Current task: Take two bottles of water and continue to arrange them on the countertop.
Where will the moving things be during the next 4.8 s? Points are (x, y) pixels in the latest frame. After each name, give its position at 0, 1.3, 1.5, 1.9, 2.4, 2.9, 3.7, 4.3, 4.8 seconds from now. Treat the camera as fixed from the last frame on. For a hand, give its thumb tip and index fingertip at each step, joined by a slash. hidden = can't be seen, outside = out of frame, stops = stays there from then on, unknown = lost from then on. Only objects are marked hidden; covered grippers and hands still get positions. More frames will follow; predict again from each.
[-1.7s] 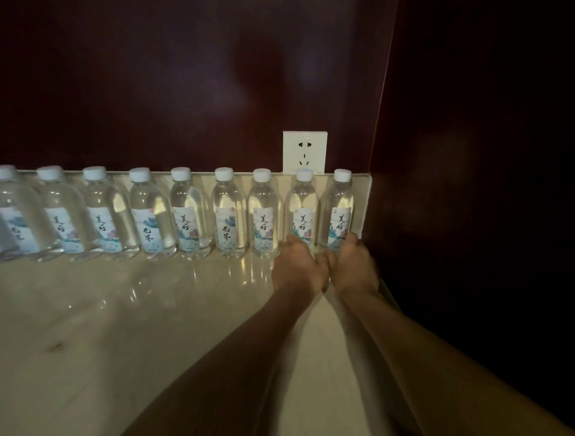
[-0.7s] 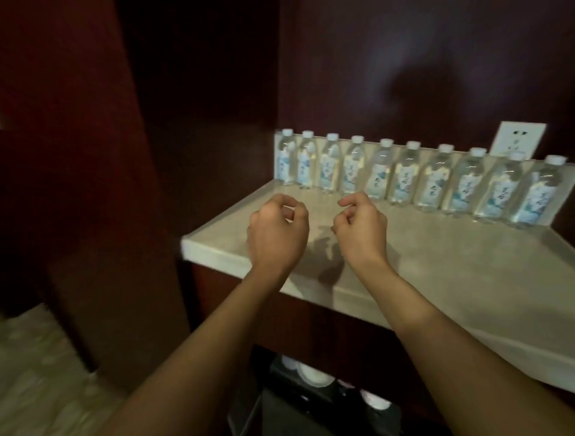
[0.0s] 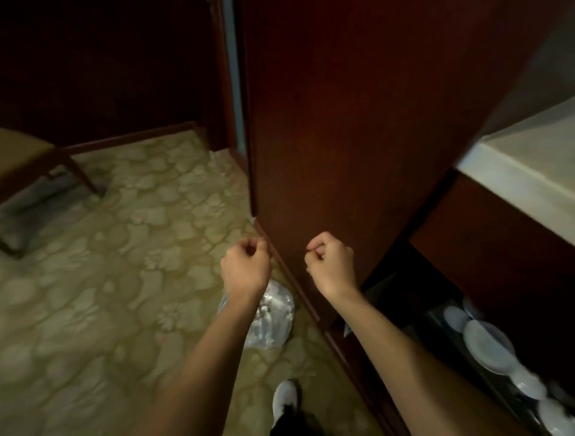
clear water bottle with white cap: hidden (243, 313) (244, 316) (247, 303) (235, 288) (230, 295) (242, 288) (253, 219) (407, 195)
clear water bottle with white cap: hidden hidden hidden hidden hidden hidden (259, 288) (281, 223) (467, 204)
left hand: (264, 238)/(271, 249) (233, 290)/(238, 290) (240, 282)/(242, 283) (240, 291)/(240, 286) (240, 293)/(234, 290) (237, 295)/(228, 296) (246, 289)/(242, 285) (259, 226)/(260, 211) (422, 217)/(428, 178)
right hand: (311, 256)/(306, 252) (239, 313)/(248, 311) (237, 315)/(251, 309) (240, 307)/(246, 298) (249, 285)/(246, 287) (232, 312)/(232, 314) (250, 288)/(260, 285) (268, 229)/(284, 218) (435, 219)/(473, 186)

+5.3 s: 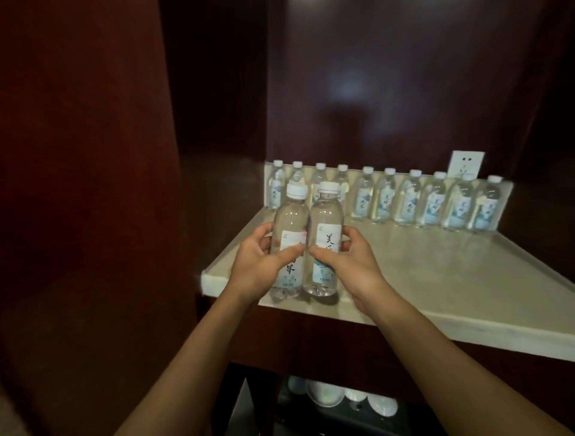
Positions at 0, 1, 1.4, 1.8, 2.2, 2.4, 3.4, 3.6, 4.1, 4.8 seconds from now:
clear water bottle with white cap: (289, 243) (287, 205) (280, 203) (279, 198) (281, 196) stops
clear water bottle with white cap: (324, 240) (308, 206) (302, 204) (301, 200) (301, 197) (302, 195) stops
left hand: (301, 252)/(291, 229) (297, 204)/(288, 195) (297, 214)/(275, 196) (293, 210)/(275, 199) stops
right hand: (308, 248)/(328, 227) (294, 209)/(311, 201) (291, 210)/(310, 201) (291, 207)/(308, 208) (292, 214)/(306, 206) (294, 212)/(307, 207) (297, 210)/(309, 208) stops

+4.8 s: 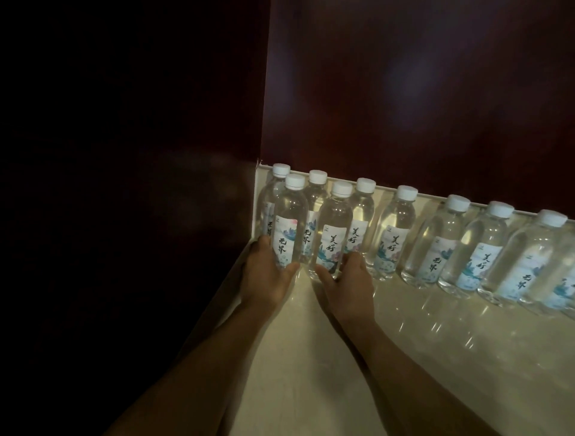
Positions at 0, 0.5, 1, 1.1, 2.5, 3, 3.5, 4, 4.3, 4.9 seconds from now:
left hand: (300, 262)/(275, 241) (303, 265)/(274, 241) (300, 265)/(270, 244) (294, 265)/(261, 237) (303, 261)/(273, 259) (276, 323)/(275, 326) unknown
right hand: (318, 266)/(338, 262) (319, 267)/(337, 263) (311, 270)/(337, 255) (312, 272)/(335, 258) (319, 303)/(333, 291) (300, 337)/(316, 312) outside unknown

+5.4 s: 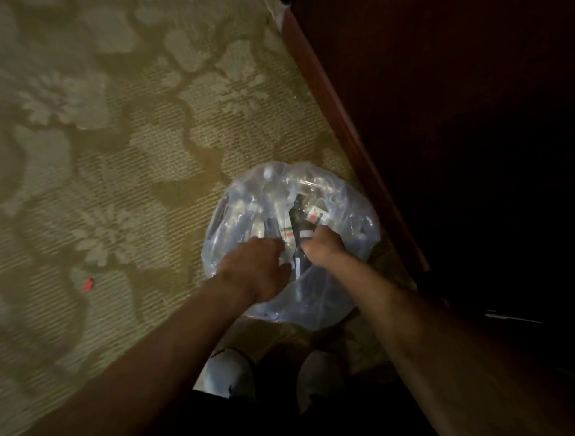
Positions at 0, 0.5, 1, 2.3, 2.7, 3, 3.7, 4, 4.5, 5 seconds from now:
clear water bottle with white cap: (306, 250) (306, 254) (295, 213) (259, 211) (243, 203) (259, 189) hidden hidden hidden hidden
clear water bottle with white cap: hidden hidden hidden hidden (275, 247) (306, 227) hidden hidden hidden hidden
left hand: (289, 263)/(282, 251) (293, 235)/(292, 218) (301, 240)/(296, 204) (271, 234)/(255, 209) (257, 218)/(241, 185) (274, 224)/(253, 174) unknown
right hand: (303, 240)/(303, 243) (288, 261)/(309, 244) (288, 206)/(288, 187) (291, 260)/(270, 241) (275, 256)/(260, 221) (305, 216)/(305, 203) unknown

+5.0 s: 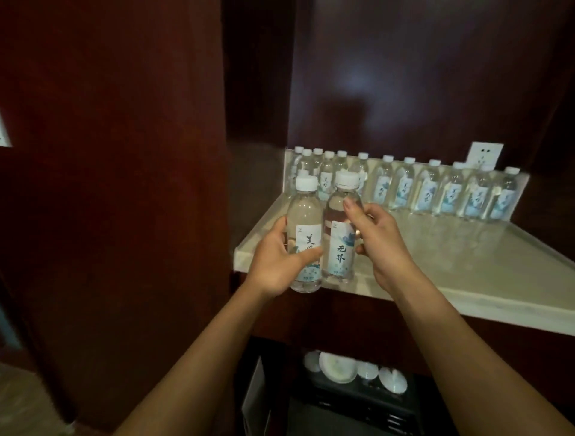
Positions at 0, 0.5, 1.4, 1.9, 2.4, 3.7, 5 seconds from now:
clear water bottle with white cap: (305, 236) (364, 221) (351, 187) (351, 186) (350, 184) stops
clear water bottle with white cap: (341, 228) (391, 219) (370, 186) stops
left hand: (322, 254)/(307, 219) (378, 232)/(363, 208) (360, 198)/(343, 178) (357, 202)/(343, 193) (354, 198)/(341, 186) (352, 201)/(338, 188) (348, 202)/(337, 189)
right hand: (347, 200)/(344, 212) (395, 197)/(388, 206) (361, 186)/(369, 181) (355, 208)/(369, 198) (359, 206)/(373, 201) stops

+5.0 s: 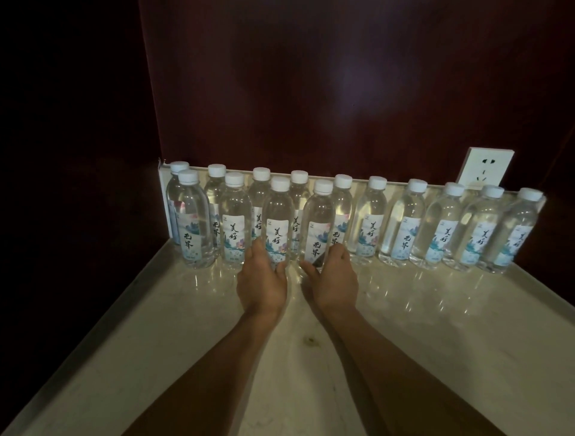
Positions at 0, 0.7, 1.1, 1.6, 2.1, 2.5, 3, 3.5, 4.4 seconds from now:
left hand: (281, 260)/(261, 236) (282, 259)/(259, 237) (284, 259)/(261, 241) (288, 265)/(263, 250) (281, 302)/(259, 283) outside unknown
right hand: (304, 260)/(324, 257) (302, 262)/(323, 257) (302, 263)/(324, 256) (310, 275)/(329, 256) (318, 306)/(331, 298) outside unknown

